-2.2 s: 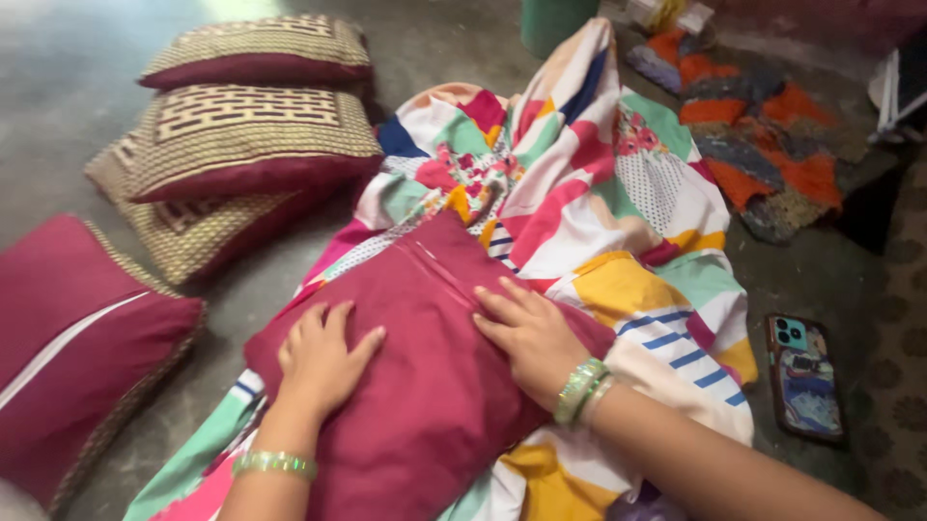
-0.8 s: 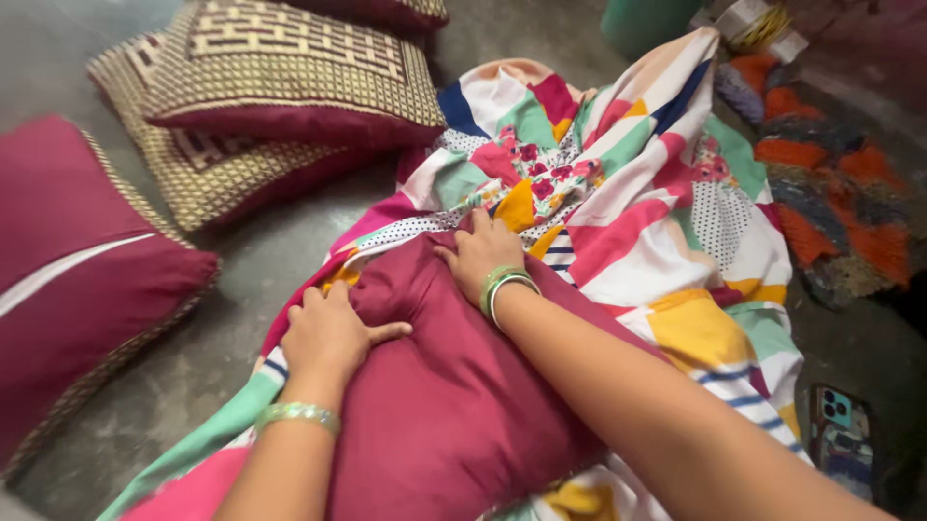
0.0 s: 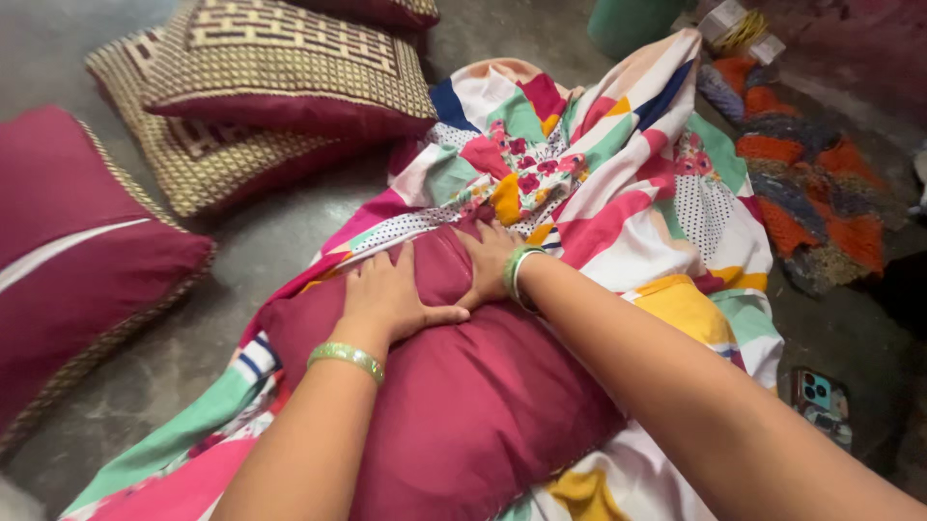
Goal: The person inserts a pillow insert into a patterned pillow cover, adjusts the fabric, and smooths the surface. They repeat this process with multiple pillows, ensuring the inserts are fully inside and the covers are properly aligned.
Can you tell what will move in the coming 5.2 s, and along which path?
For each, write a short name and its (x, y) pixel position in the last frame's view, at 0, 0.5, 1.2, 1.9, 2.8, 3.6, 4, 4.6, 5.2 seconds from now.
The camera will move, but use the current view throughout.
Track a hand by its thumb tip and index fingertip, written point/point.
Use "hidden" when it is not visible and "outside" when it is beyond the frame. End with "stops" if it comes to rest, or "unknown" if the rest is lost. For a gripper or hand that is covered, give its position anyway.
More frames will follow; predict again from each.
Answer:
maroon cushion with gold woven-pattern front: (449, 369) (450, 371) (457, 386) (455, 392) (454, 397) (455, 398) (451, 398) (449, 422) (453, 387)
left hand: (464, 320)/(402, 238) (459, 307)/(409, 268) (435, 328)/(360, 279) (425, 339)/(367, 324) (394, 379)/(288, 333) (392, 328)/(344, 338) (399, 369)/(310, 335) (456, 515)/(372, 399) (447, 454)/(393, 394)
right hand: (459, 318)/(459, 228) (453, 303)/(448, 248) (450, 325)/(474, 234) (444, 332)/(413, 264) (452, 322)/(512, 232) (437, 310)/(450, 263) (473, 336)/(504, 253) (491, 420)/(510, 305) (475, 374)/(499, 320)

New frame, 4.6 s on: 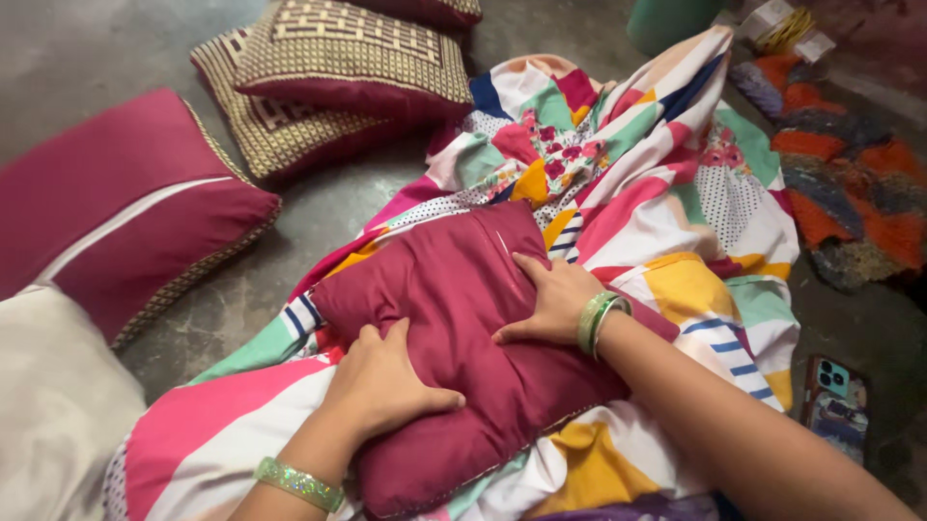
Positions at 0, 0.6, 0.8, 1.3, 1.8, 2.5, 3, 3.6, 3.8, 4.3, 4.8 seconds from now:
maroon cushion with gold woven-pattern front: (461, 340) (467, 317) (463, 328) (461, 329) (452, 301) (462, 293) (458, 285) (475, 288) (484, 288) (484, 260) (502, 232)
left hand: (460, 407)/(397, 316) (457, 365)/(415, 319) (459, 373)/(396, 317) (494, 478)/(427, 350) (470, 388)/(442, 355) (475, 422)/(442, 338) (446, 411)/(391, 377) (443, 405)/(416, 341) (435, 408)/(427, 331) (386, 355)/(387, 300) (341, 318)/(347, 290)
right hand: (498, 343)/(522, 251) (487, 308)/(513, 267) (496, 314)/(524, 253) (534, 431)/(507, 313) (524, 375)/(519, 322) (524, 370)/(510, 299) (520, 376)/(512, 302) (557, 319)/(583, 262) (594, 299)/(617, 274) (614, 246)/(622, 231) (650, 230)/(716, 123)

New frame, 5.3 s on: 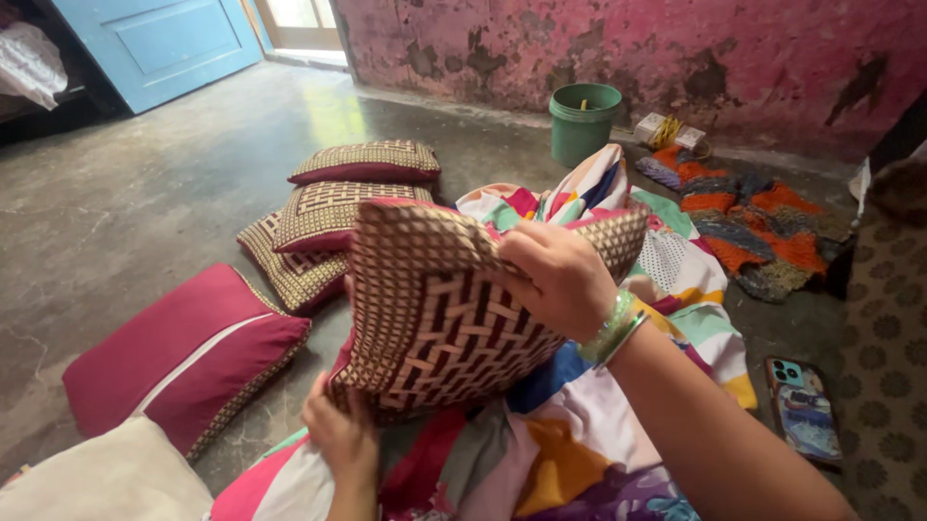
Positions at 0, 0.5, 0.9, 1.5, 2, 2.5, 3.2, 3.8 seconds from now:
maroon cushion with gold woven-pattern front: (463, 311) (426, 334) (456, 355) (448, 357) (437, 356) (446, 376) (437, 372) (443, 368)
left hand: (357, 385)/(320, 373) (362, 384)/(314, 364) (320, 295)/(273, 265) (414, 338)/(381, 332) (423, 319)/(377, 336) (434, 373)/(364, 338) (443, 389)/(415, 337) (433, 370)/(423, 340)
right hand: (487, 284)/(511, 263) (422, 345)/(429, 313) (523, 259)/(543, 201) (468, 378)/(475, 290) (442, 338)/(479, 301) (475, 384)/(497, 330) (483, 398)/(456, 324) (472, 404)/(450, 328)

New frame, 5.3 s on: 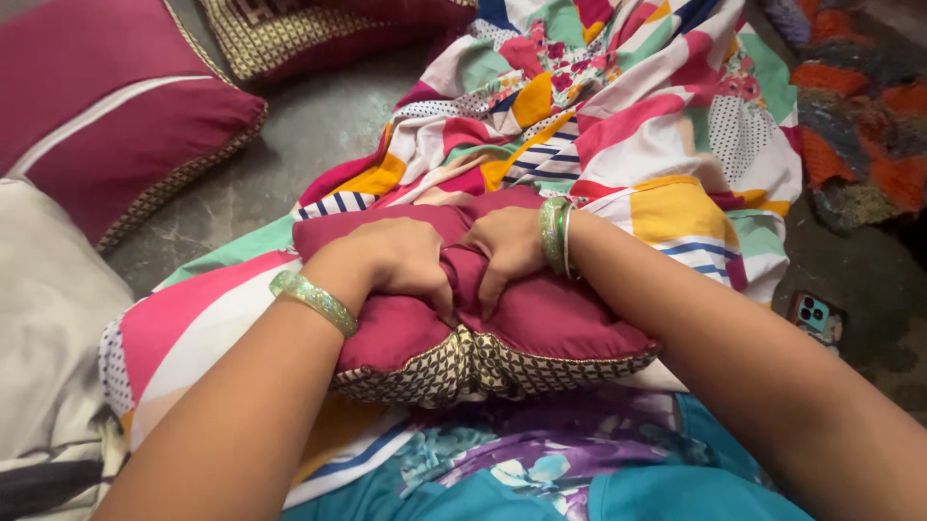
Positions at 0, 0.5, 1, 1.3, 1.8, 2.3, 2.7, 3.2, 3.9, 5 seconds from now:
maroon cushion with gold woven-pattern front: (466, 297) (453, 332) (450, 317) (453, 306) (479, 329) (477, 323) (462, 311) (466, 316) (477, 315) (490, 303)
left hand: (446, 322)/(425, 280) (431, 460)/(406, 317) (350, 416)/(352, 294) (368, 399)/(377, 286) (388, 462)/(385, 314) (469, 431)/(436, 279) (461, 353)/(447, 300) (471, 381)/(459, 305) (453, 384)/(432, 302) (478, 355)/(447, 297)
right hand: (489, 313)/(469, 272) (494, 438)/(436, 277) (466, 410)/(378, 280) (452, 411)/(394, 282) (509, 442)/(438, 294) (639, 431)/(547, 283) (598, 372)/(532, 290) (581, 376)/(528, 295) (517, 393)/(454, 270) (536, 355)/(495, 263)

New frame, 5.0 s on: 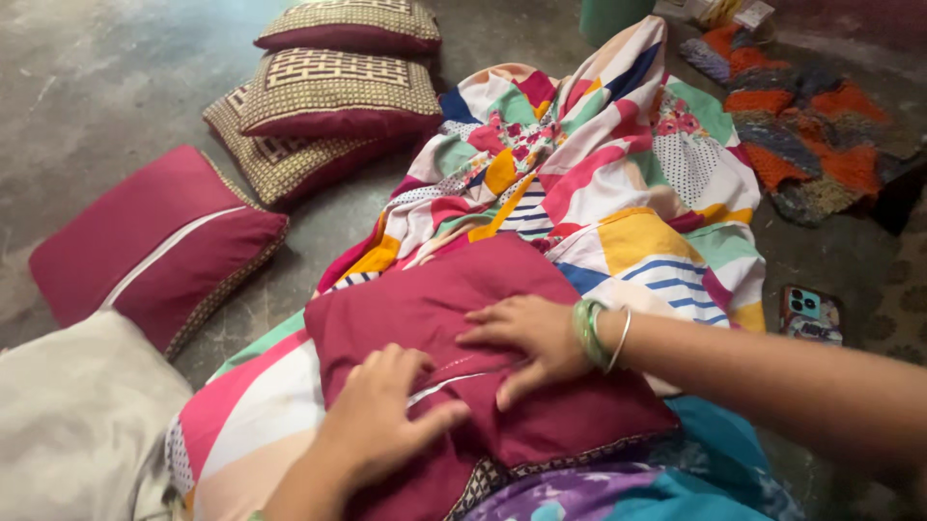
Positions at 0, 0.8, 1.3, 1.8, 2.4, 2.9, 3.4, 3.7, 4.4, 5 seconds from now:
maroon cushion with gold woven-pattern front: (466, 369) (476, 387) (467, 385) (462, 380) (461, 376) (439, 305) (408, 207) (422, 244) (432, 268) (428, 266)
left hand: (455, 416)/(424, 370) (435, 346)/(383, 324) (431, 322)/(382, 310) (351, 366)/(318, 337) (431, 348)/(363, 314) (353, 254)/(269, 224) (192, 213)/(282, 191) (287, 238)/(300, 256) (360, 227)/(342, 248) (362, 220)/(343, 216)
right hand: (511, 407)/(463, 333) (481, 351)/(461, 284) (469, 335)/(468, 277) (543, 305)/(542, 270) (472, 339)/(504, 283) (512, 184)/(497, 194) (550, 130)/(515, 148) (555, 174)/(546, 189) (467, 206)/(477, 191) (466, 211)/(486, 188)

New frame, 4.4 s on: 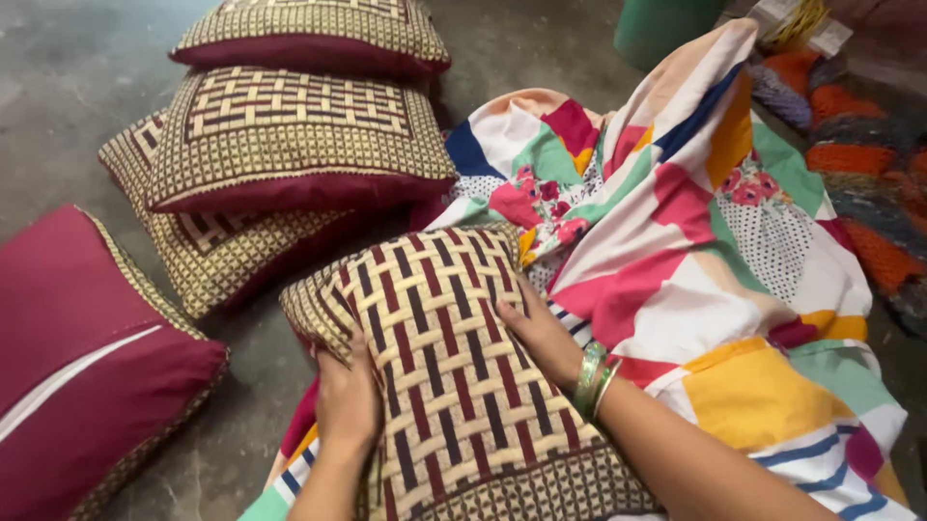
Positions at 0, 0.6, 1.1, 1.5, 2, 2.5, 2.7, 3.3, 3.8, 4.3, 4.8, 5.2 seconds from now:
maroon cushion with gold woven-pattern front: (452, 376) (448, 380) (446, 369) (448, 374) (458, 370) (486, 351) (463, 358) (466, 373) (432, 416) (407, 431) (411, 387) (429, 398)
left hand: (355, 331)/(331, 345) (358, 332)/(332, 311) (340, 326)/(277, 314) (269, 292)/(203, 248) (481, 286)/(421, 245) (467, 163)/(386, 99) (526, 275)/(486, 230) (412, 279)/(368, 254) (321, 353)/(273, 312) (234, 463)/(208, 448) (353, 452)/(323, 445) (358, 457)/(318, 419)
right hand: (501, 301)/(509, 267) (499, 305)/(520, 261) (540, 279)/(546, 226) (557, 251)/(590, 185) (579, 255)/(575, 211) (600, 231)/(567, 207) (599, 235)/(560, 215) (542, 263)/(501, 249) (488, 371)/(506, 233) (399, 361)/(413, 259) (398, 392)/(398, 325) (518, 321)/(544, 262)

